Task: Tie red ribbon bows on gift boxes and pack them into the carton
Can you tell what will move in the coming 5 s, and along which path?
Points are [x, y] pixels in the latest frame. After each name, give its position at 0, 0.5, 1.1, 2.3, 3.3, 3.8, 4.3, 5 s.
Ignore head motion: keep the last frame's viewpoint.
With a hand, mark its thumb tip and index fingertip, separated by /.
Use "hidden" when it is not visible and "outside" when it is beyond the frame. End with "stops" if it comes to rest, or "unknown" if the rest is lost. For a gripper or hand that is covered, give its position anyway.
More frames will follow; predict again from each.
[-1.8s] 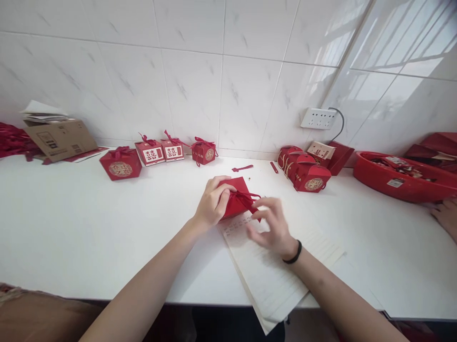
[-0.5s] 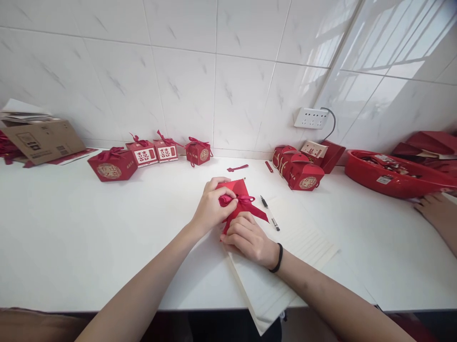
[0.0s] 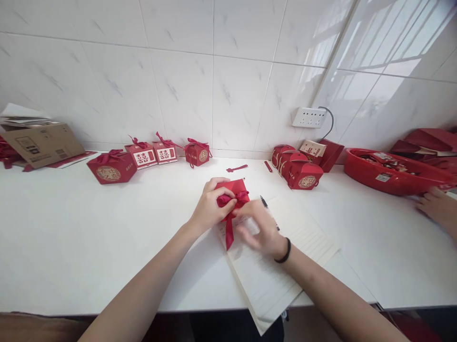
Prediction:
right hand: [238, 223]/[233, 218] [250, 198]/[250, 201] [247, 203]/[247, 204] [249, 199]/[247, 198] [248, 204]/[250, 199] [250, 203]/[250, 200] [253, 197]/[254, 196] [251, 202]/[251, 199]

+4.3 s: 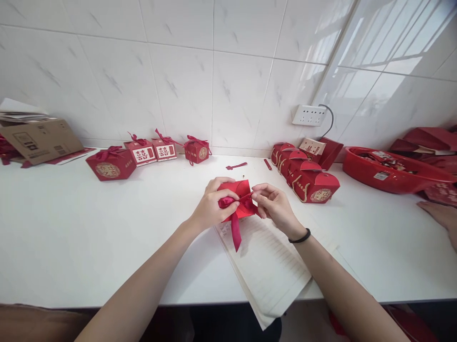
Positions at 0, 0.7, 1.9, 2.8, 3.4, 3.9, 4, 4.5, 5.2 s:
right hand: [252, 195]/[253, 194] [251, 200]/[250, 198] [247, 205]/[248, 209] [250, 204]/[251, 206] [252, 202]/[251, 201] [253, 198]/[253, 198] [252, 199]/[251, 199] [251, 204]/[244, 204] [252, 199]/[247, 201]

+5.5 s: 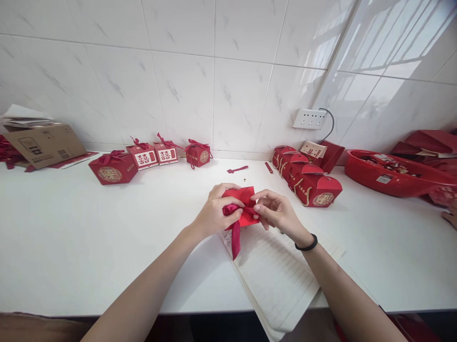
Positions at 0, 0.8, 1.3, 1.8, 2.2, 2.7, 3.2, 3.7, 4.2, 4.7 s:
red gift box with ribbon bow: [240, 206] [239, 204] [239, 204] [237, 201] [236, 198] [236, 198] stops
left hand: [239, 209]/[244, 209] [236, 206]/[241, 205] [237, 207]/[241, 207] [231, 199]/[229, 191] [221, 194]/[221, 193] [226, 192]/[224, 192] [226, 189]/[226, 190] [226, 190]/[218, 183] [229, 195]/[223, 203] [228, 194]/[222, 203]
right hand: [253, 206]/[252, 202] [250, 201]/[259, 214] [253, 198]/[251, 206] [252, 196]/[250, 201] [252, 197]/[250, 203] [252, 196]/[251, 203] [251, 196]/[250, 204] [253, 196]/[251, 202] [256, 191]/[257, 204] [257, 193]/[259, 202]

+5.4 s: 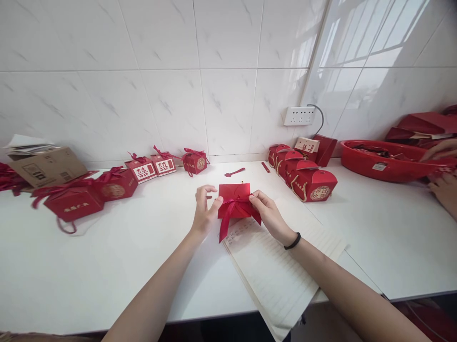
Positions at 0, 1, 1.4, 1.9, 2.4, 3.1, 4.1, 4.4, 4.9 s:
left hand: [220, 198]/[218, 195] [225, 201]/[225, 202] [224, 200]/[225, 202] [225, 201]/[226, 203] [226, 202]/[227, 203] [226, 201]/[227, 203] [227, 203]/[225, 197] [223, 197]/[217, 206] [220, 197]/[219, 204]
right hand: [250, 194]/[254, 204] [236, 216]/[245, 221] [240, 218]/[248, 222] [247, 221]/[253, 224] [248, 216]/[254, 222] [255, 219]/[259, 224] [245, 198]/[247, 214] [247, 196]/[248, 212] [247, 195]/[255, 211]

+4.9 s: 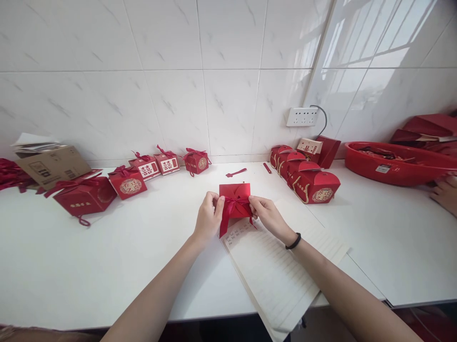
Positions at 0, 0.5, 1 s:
left hand: [221, 197]/[220, 204] [220, 197]/[219, 204] [235, 206]/[238, 194]

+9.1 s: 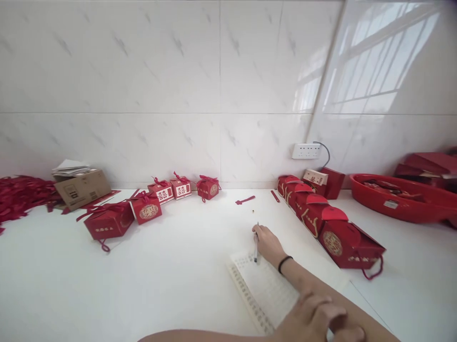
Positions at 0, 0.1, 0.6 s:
left hand: outside/[354, 326] outside/[355, 320] outside
right hand: [259, 236]/[253, 234] [256, 235]/[250, 232] [247, 235]/[247, 229]

